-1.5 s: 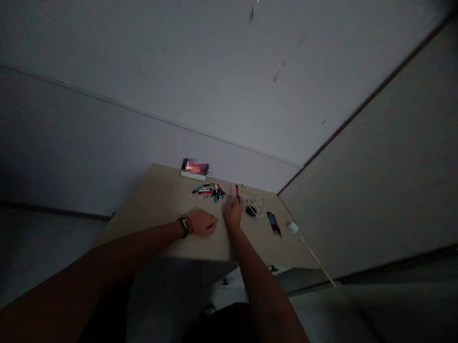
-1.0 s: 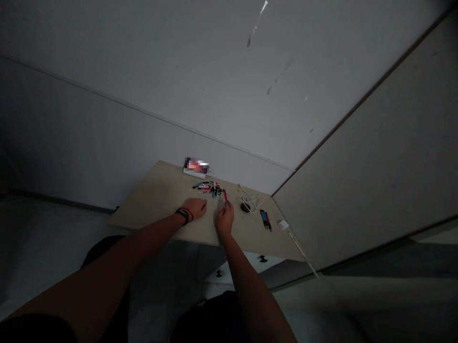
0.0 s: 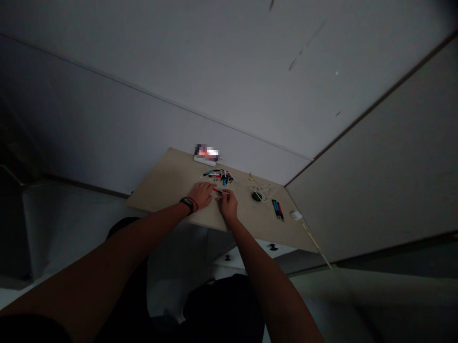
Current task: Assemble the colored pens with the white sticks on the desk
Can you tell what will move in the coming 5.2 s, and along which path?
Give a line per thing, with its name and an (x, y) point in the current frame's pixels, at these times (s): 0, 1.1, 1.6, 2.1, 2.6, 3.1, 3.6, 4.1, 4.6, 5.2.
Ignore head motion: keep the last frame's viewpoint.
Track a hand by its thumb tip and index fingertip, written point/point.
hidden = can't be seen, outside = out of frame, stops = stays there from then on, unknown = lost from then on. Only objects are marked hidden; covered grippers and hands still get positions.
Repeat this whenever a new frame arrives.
red pen: (220, 191) (218, 185) (219, 182) (219, 178) (217, 178) (216, 179) (217, 178) (215, 178) (211, 174) (211, 172)
left hand: (211, 198)/(216, 187) (217, 189)/(215, 187) (218, 184)/(215, 185) (219, 180)/(218, 182) (219, 181)/(218, 179) (219, 182)/(218, 179) (217, 177)/(217, 181) (218, 180)/(217, 179) (215, 172)/(214, 178) (215, 171)/(214, 177)
right hand: (223, 193)/(221, 192) (222, 178)/(221, 190) (224, 176)/(223, 188) (225, 172)/(223, 184) (226, 170)/(224, 182) (226, 171)/(225, 183) (228, 171)/(225, 182) (227, 172)/(225, 182) (231, 172)/(228, 179) (224, 177)/(225, 182)

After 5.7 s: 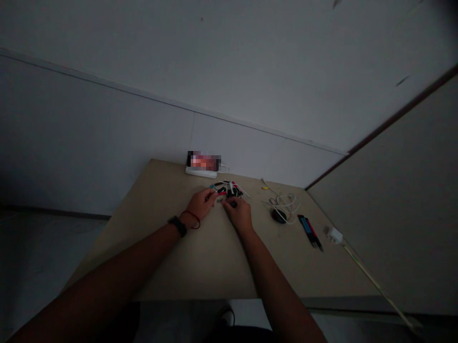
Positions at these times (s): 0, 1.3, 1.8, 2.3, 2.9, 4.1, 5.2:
red pen: (212, 195) (213, 196) (217, 199) (220, 200) (220, 200) (223, 204) (224, 204)
left hand: (217, 194)/(216, 202) (218, 195)/(218, 202) (222, 203)/(223, 203) (223, 203)/(220, 201) (220, 199)/(217, 209) (222, 203)/(217, 213) (224, 199)/(219, 214)
right hand: (223, 203)/(225, 205) (235, 194)/(223, 209) (228, 195)/(228, 212) (237, 192)/(238, 206) stops

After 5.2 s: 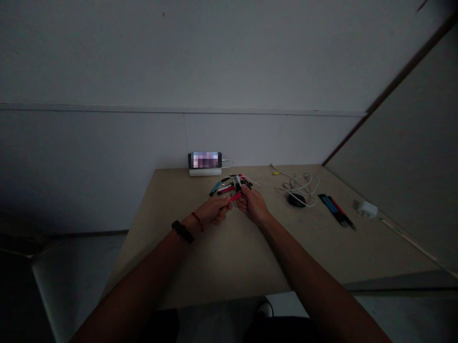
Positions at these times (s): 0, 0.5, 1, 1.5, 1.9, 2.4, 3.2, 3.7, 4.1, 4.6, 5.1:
red pen: (233, 199) (232, 197) (231, 197) (228, 198) (230, 196) (228, 200) (228, 200) (228, 202) (226, 200) (222, 200) (222, 201)
left hand: (231, 194)/(230, 211) (232, 202)/(229, 199) (226, 195)/(227, 202) (230, 200)/(229, 202) (229, 200)/(232, 198) (231, 203)/(232, 202) (231, 204)/(232, 205) (231, 205)/(231, 205) (229, 202)/(229, 203) (225, 201)/(226, 203) (225, 201)/(225, 204)
right hand: (241, 185)/(247, 200) (243, 182)/(249, 199) (239, 185)/(246, 200) (233, 191)/(239, 203) (232, 194)/(236, 200) (232, 192)/(239, 202) (235, 191)/(241, 201) (234, 189)/(240, 203) (236, 188)/(239, 199) (239, 187)/(237, 187) (249, 182)/(251, 186)

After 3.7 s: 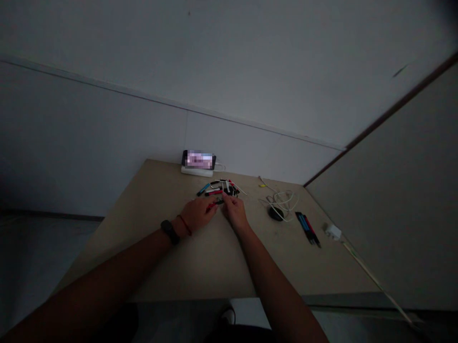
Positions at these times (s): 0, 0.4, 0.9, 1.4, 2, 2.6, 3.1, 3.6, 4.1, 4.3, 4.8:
left hand: (217, 208)/(216, 208) (215, 204)/(214, 205) (212, 203)/(211, 205) stops
right hand: (223, 193)/(226, 207) (225, 192)/(226, 203) (227, 192)/(225, 191) (238, 189)/(239, 192) (237, 189)/(238, 194) (232, 190)/(234, 194) (233, 191)/(234, 193) (228, 194)/(232, 192) (225, 197)/(225, 194) (223, 199)/(222, 196) (223, 196)/(221, 193)

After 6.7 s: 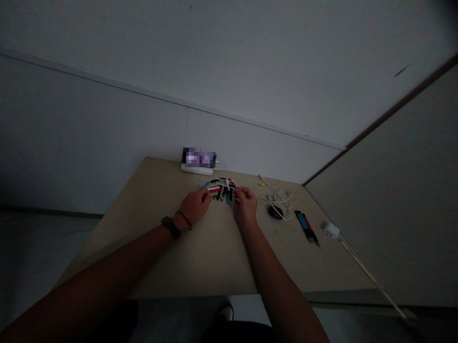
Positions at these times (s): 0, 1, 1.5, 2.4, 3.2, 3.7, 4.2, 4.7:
red pen: (205, 196) (213, 201) (214, 193) (222, 196) (223, 193) (216, 190) stops
left hand: (209, 196)/(210, 200) (216, 193)/(217, 193) (212, 187)/(207, 188) (217, 204)/(216, 205) (217, 200)/(217, 202) (211, 201)/(214, 201) stops
right hand: (236, 190)/(236, 190) (224, 192)/(220, 200) (219, 197)/(220, 194) (232, 189)/(238, 187) (233, 189)/(236, 186) (224, 194)/(225, 193) (221, 198)/(221, 197) (222, 197)/(221, 196)

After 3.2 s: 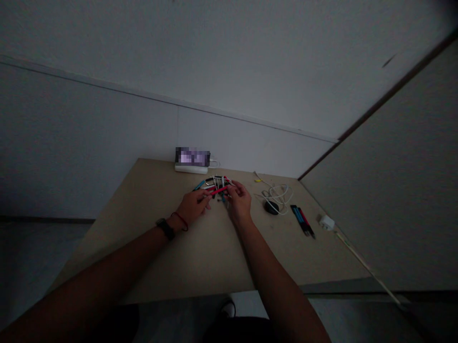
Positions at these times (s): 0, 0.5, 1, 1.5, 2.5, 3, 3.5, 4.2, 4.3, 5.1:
left hand: (212, 198)/(212, 200) (206, 200)/(209, 200) (206, 201)/(208, 203) (205, 201)/(208, 201) (218, 217)/(215, 219) (217, 215)/(225, 192) unknown
right hand: (227, 186)/(231, 183) (220, 193)/(220, 191) (216, 197)/(217, 195) (218, 195)/(217, 195) (210, 201)/(210, 204) (209, 201)/(208, 202) (211, 195)/(214, 206) stops

